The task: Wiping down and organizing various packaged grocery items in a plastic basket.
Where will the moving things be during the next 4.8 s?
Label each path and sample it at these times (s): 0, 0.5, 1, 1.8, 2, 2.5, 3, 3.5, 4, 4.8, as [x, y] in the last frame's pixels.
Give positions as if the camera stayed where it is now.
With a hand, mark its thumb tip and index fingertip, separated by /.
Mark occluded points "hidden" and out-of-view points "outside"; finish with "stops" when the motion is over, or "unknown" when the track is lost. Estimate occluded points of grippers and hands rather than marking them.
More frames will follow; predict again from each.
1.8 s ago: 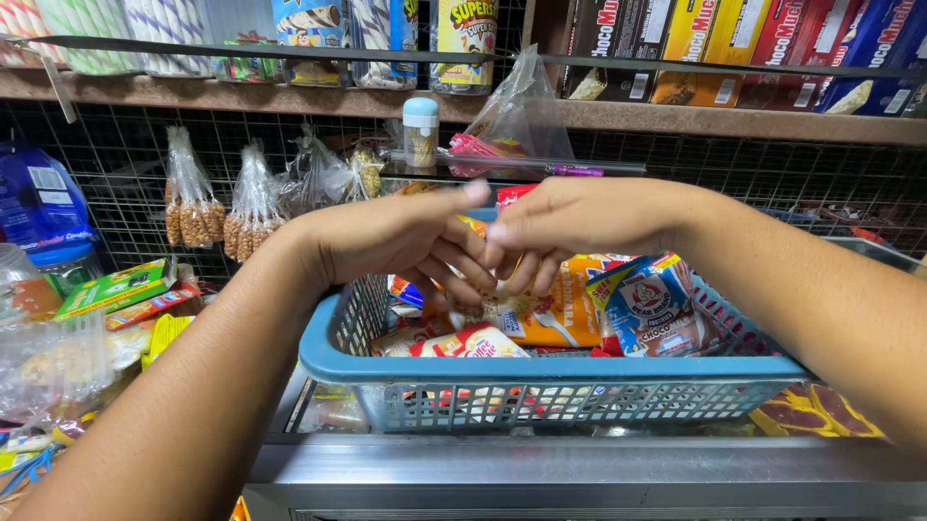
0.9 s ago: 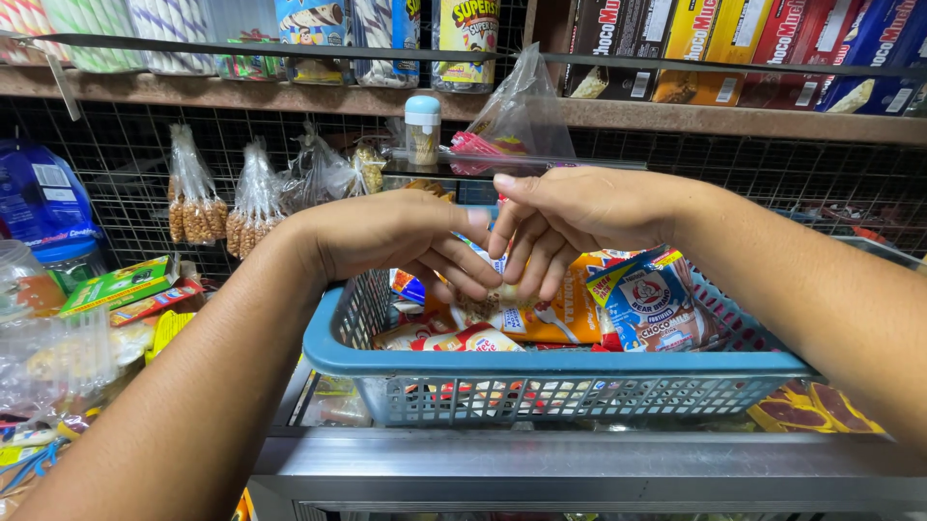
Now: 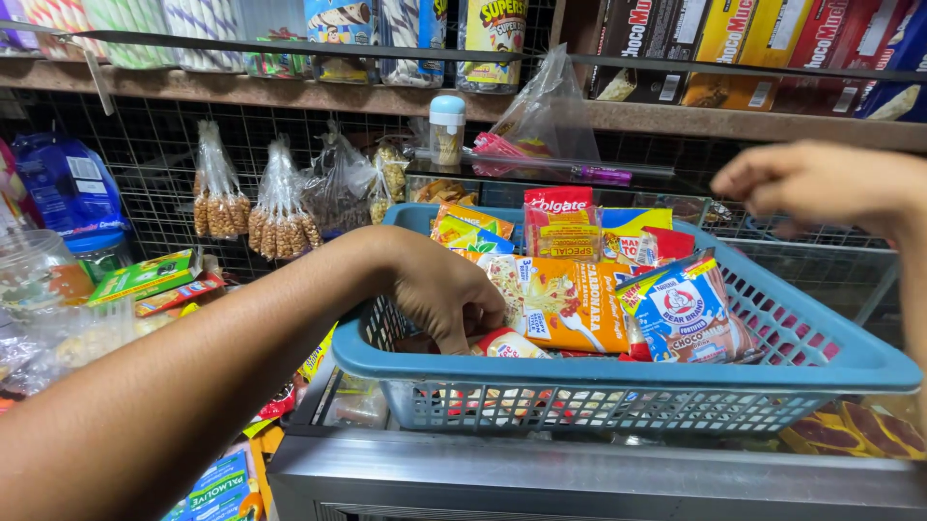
magenta cleaning cloth: hidden [822, 287] [767, 147] [615, 232] [611, 234] [584, 237] [626, 197] [593, 224] [568, 232] [628, 195]
red and white Coffee-mate sachet: [507, 346] [525, 334] [511, 241] hidden hidden hidden [543, 214] [514, 187] [490, 205] [465, 225]
left hand: [457, 367]/[471, 348] [478, 358]/[478, 334] [517, 230]/[521, 241] [567, 253]/[570, 242] [556, 239]/[566, 229] [549, 215]/[542, 216] [558, 236]/[568, 231] [562, 234]/[557, 227] [540, 198]/[563, 191] [482, 196]/[478, 184]
right hand: [760, 207]/[716, 193] [803, 275]/[789, 255] [780, 70]/[772, 50] [575, 203]/[551, 188] [592, 202]/[561, 165] [562, 251]/[527, 139] [607, 159]/[602, 109] [582, 202]/[544, 125] [549, 254]/[523, 138] [612, 161]/[626, 98]

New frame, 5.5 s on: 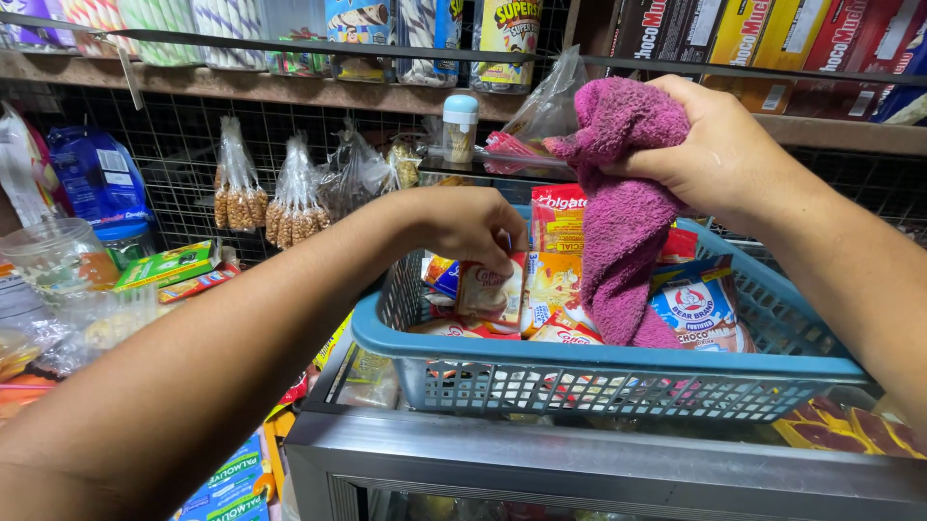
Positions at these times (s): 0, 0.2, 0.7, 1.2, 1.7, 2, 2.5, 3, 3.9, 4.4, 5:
magenta cleaning cloth: [626, 203] [623, 201] [626, 200] [629, 159] [594, 189] [610, 182] [593, 199] [585, 204] [597, 196] [574, 199] [594, 198]
red and white Coffee-mate sachet: [491, 289] [500, 285] [514, 327] [514, 327] [514, 327] [514, 327] hidden hidden hidden hidden hidden
red and white Coffee-mate sachet: [449, 330] [449, 330] [484, 246] [519, 160] hidden hidden hidden hidden hidden hidden hidden
left hand: [506, 273]/[514, 266] [512, 264]/[514, 252] [466, 355]/[448, 314] [513, 161]/[516, 164] [617, 108]/[645, 156] [582, 117]/[564, 155] [599, 148]/[604, 158] [586, 155]/[587, 163] [597, 144]/[598, 152] [586, 138]/[589, 145] [582, 127]/[595, 150]
right hand: [606, 172]/[616, 118] [605, 174]/[612, 111] [606, 174]/[613, 112] [608, 120]/[641, 41] [635, 170]/[584, 70] [649, 134]/[632, 56] [626, 171]/[586, 86] [607, 194]/[561, 95] [620, 161]/[597, 86] [580, 207]/[562, 75] [592, 154]/[587, 85]

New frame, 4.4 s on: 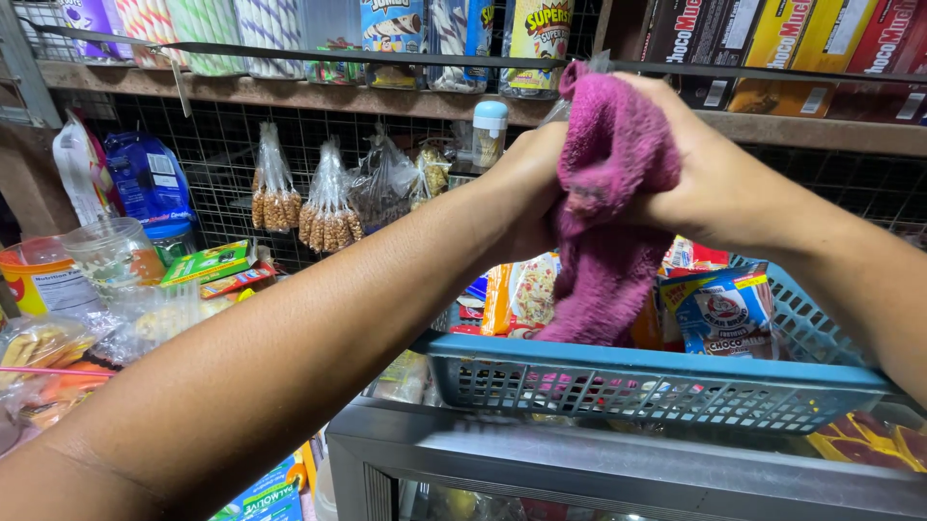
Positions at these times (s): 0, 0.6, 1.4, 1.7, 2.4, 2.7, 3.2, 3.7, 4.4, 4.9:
magenta cleaning cloth: [608, 203] [628, 202] [626, 189] [608, 205] [601, 208] [616, 209] [608, 202] [619, 217] [626, 226] [691, 164]
red and white Coffee-mate sachet: hidden hidden [591, 141] hidden hidden hidden hidden hidden hidden [591, 203]
left hand: [621, 143]/[624, 150] [616, 132]/[629, 155] [595, 129]/[611, 155] [619, 119]/[612, 147] [615, 122]/[619, 149] [614, 142]/[625, 156] [619, 134]/[615, 165] [625, 143]/[634, 162] [627, 165]/[629, 201] [603, 155]/[580, 193]
right hand: [614, 211]/[598, 82] [627, 159]/[623, 91] [623, 148]/[607, 77] [629, 181]/[602, 98] [618, 187]/[597, 116] [631, 161]/[618, 113] [632, 178]/[611, 110] [638, 205]/[604, 113] [631, 216]/[600, 128] [770, 102]/[781, 95]

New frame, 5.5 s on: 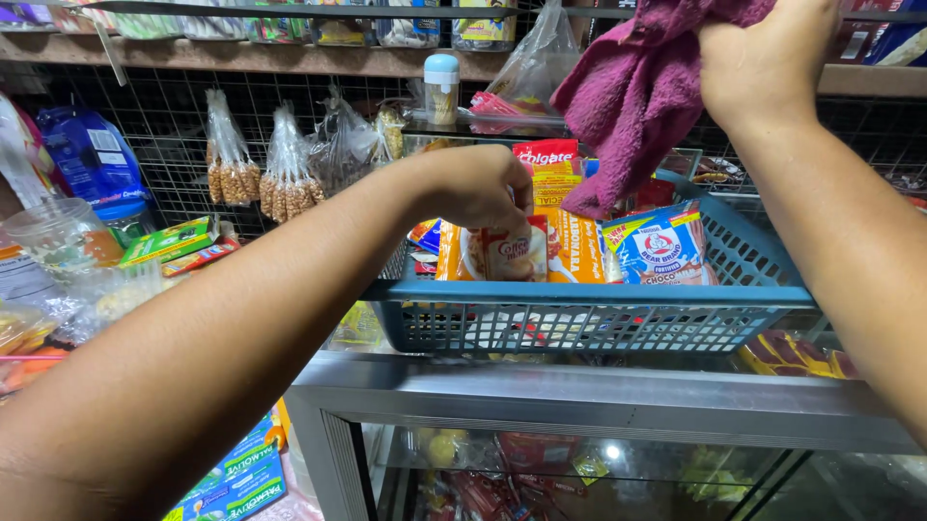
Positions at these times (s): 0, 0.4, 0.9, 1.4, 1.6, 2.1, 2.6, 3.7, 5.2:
magenta cleaning cloth: [637, 94] [624, 95] [613, 101] [613, 109] [613, 110] [605, 102] [549, 128] [554, 150] [554, 126]
red and white Coffee-mate sachet: [514, 252] [515, 255] [462, 250] [454, 258] [450, 262] [441, 271] stops
red Cheez Whiz pouch: hidden hidden hidden hidden hidden [524, 161] [522, 191] [486, 157] [486, 129]
left hand: [524, 225]/[522, 221] [500, 235]/[527, 231] [469, 232]/[439, 238] [467, 290]/[445, 284] [461, 272]/[470, 271] [551, 121]/[516, 166] [551, 123]/[561, 140] [546, 84]/[528, 134] [548, 84]/[542, 109]
right hand: [702, 15]/[737, 1] [682, 16]/outside [652, 31]/[686, 1] [644, 38]/[681, 14] [633, 39]/[674, 16] [635, 17]/[673, 4] [515, 158]/[521, 62] [514, 157]/[509, 45] [607, 58]/[608, 47]

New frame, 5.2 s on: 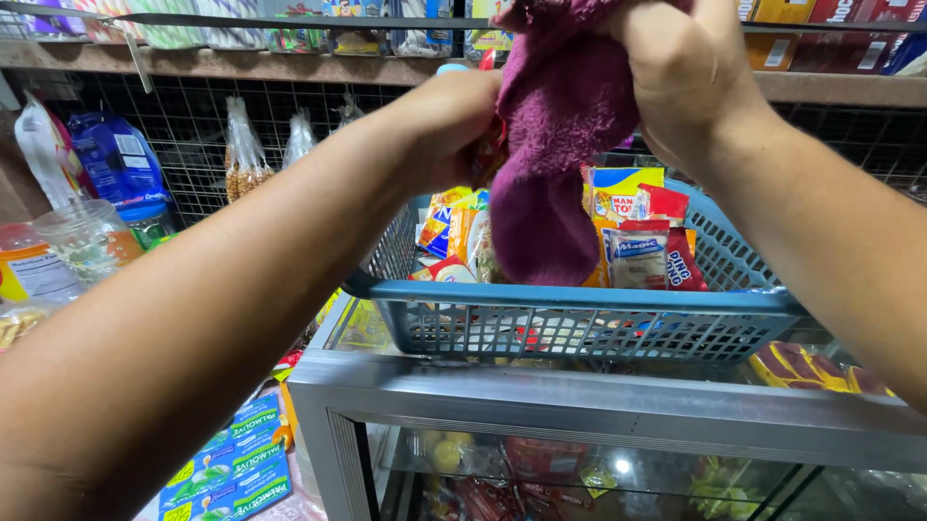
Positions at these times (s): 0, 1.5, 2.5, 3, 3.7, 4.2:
magenta cleaning cloth: [558, 130] [602, 108] [581, 125] [483, 64] [612, 139] [597, 141]
red Cheez Whiz pouch: [491, 133] [559, 177] [536, 170] [524, 168] [505, 165] [487, 92]
left hand: [553, 89]/[546, 113] [532, 82]/[612, 85] [521, 94]/[577, 83] [500, 80]/[559, 69] [489, 92]/[515, 119] [513, 98]/[511, 109]
right hand: [610, 63]/[611, 53] [584, 47]/[590, 44] [555, 50]/[575, 66] [452, 125]/outside outside [586, 71]/[601, 21]

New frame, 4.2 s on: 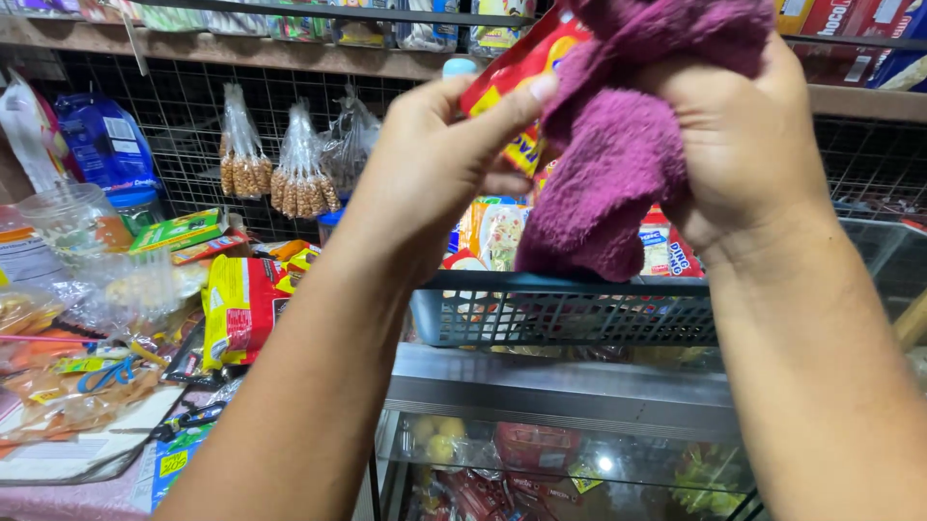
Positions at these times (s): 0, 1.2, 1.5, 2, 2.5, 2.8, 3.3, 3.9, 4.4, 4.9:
magenta cleaning cloth: [623, 137] [635, 131] [583, 147] [619, 154] [642, 164] [618, 167] [588, 172] [582, 170] [599, 190] [589, 180]
red Cheez Whiz pouch: [521, 87] [484, 114] [486, 80] [541, 151] [539, 199] [525, 189] [511, 186] [511, 190] [515, 178] [506, 179]
left hand: [550, 93]/[540, 104] [425, 67]/[450, 104] [514, 79]/[512, 107] [542, 158]/[533, 82] [527, 191]/[515, 168] [527, 150]/[520, 151] [500, 130]/[501, 170] [523, 150]/[521, 190] [544, 177]/[538, 198] [532, 171]/[538, 188]
right hand: [616, 71]/[634, 24] [634, 84]/[654, 69] [559, 133]/[562, 99] [600, 135]/[600, 121] [630, 134]/[641, 128] [601, 154]/[583, 101] [568, 183]/[572, 126] [559, 180]/[559, 144] [578, 196]/[570, 145] [564, 195]/[567, 144]

